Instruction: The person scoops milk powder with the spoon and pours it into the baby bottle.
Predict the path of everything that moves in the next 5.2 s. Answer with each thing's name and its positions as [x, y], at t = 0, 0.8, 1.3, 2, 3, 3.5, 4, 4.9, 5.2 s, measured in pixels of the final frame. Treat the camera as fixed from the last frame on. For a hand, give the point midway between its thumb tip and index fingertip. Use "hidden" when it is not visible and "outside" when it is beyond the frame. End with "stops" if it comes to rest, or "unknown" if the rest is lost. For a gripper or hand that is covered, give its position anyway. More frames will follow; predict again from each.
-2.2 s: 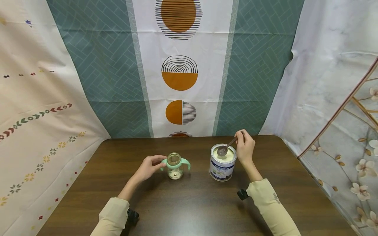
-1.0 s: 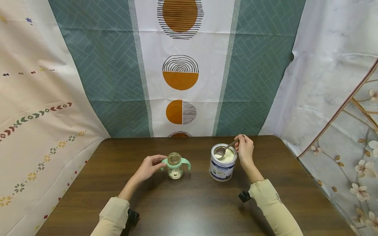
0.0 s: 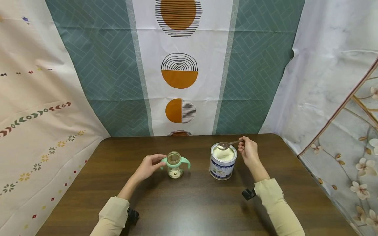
metal spoon: [229, 144] [230, 140] [229, 139] [226, 138] [216, 138] [209, 140] [202, 140] [189, 145] [185, 147]
right hand: [240, 138] [241, 134] [241, 134] [237, 133] [228, 132] [221, 133] [215, 133] [201, 137] [196, 138]

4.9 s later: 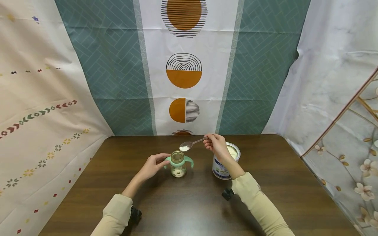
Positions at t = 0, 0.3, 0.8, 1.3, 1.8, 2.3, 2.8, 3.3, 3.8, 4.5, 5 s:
metal spoon: [193, 144] [189, 145] [185, 147] [184, 151] [182, 153] [184, 151] [188, 146] [192, 144] [205, 137] [220, 133] [229, 135]
right hand: [204, 136] [200, 137] [194, 138] [187, 147] [185, 154] [190, 147] [198, 138] [204, 136] [217, 131] [234, 128] [242, 129]

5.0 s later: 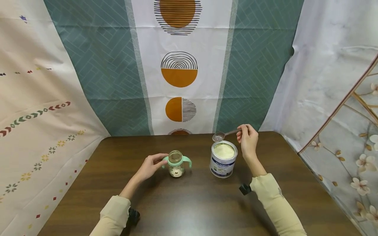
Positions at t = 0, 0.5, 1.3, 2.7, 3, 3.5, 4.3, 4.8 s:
metal spoon: [225, 134] [227, 140] [222, 147] [228, 145] [229, 146] [228, 144] [226, 141] [222, 140]
right hand: [239, 127] [234, 130] [226, 139] [240, 138] [241, 138] [240, 137] [238, 135] [235, 133]

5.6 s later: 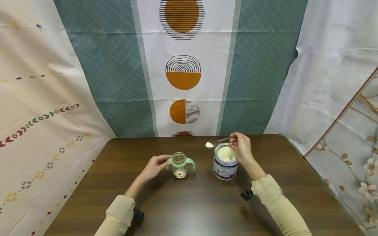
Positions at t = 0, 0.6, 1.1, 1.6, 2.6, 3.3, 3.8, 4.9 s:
metal spoon: [219, 142] [213, 142] [208, 143] [205, 144] [196, 146] [190, 149] [187, 150] [181, 155]
right hand: [232, 134] [225, 135] [221, 136] [218, 137] [209, 138] [201, 141] [197, 141] [181, 156]

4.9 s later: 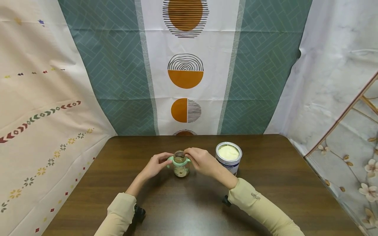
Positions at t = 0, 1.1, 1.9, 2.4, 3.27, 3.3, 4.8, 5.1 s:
metal spoon: [182, 154] [187, 151] [193, 144] [202, 137] [225, 131] [225, 131] [232, 140] [231, 142]
right hand: [183, 155] [194, 144] [206, 137] [216, 132] [239, 128] [240, 128] [246, 132] [242, 134]

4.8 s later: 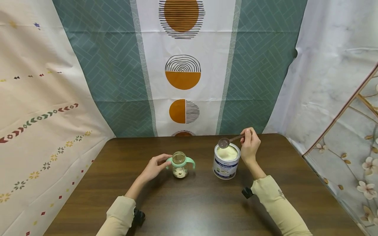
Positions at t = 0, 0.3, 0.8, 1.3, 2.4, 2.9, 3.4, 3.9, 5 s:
metal spoon: [230, 140] [229, 142] [228, 146] [228, 147] [228, 149] [225, 151] [230, 148] [232, 146] [229, 143]
right hand: [244, 132] [239, 134] [229, 143] [229, 149] [239, 141] [234, 143] [243, 141] [245, 142] [242, 138]

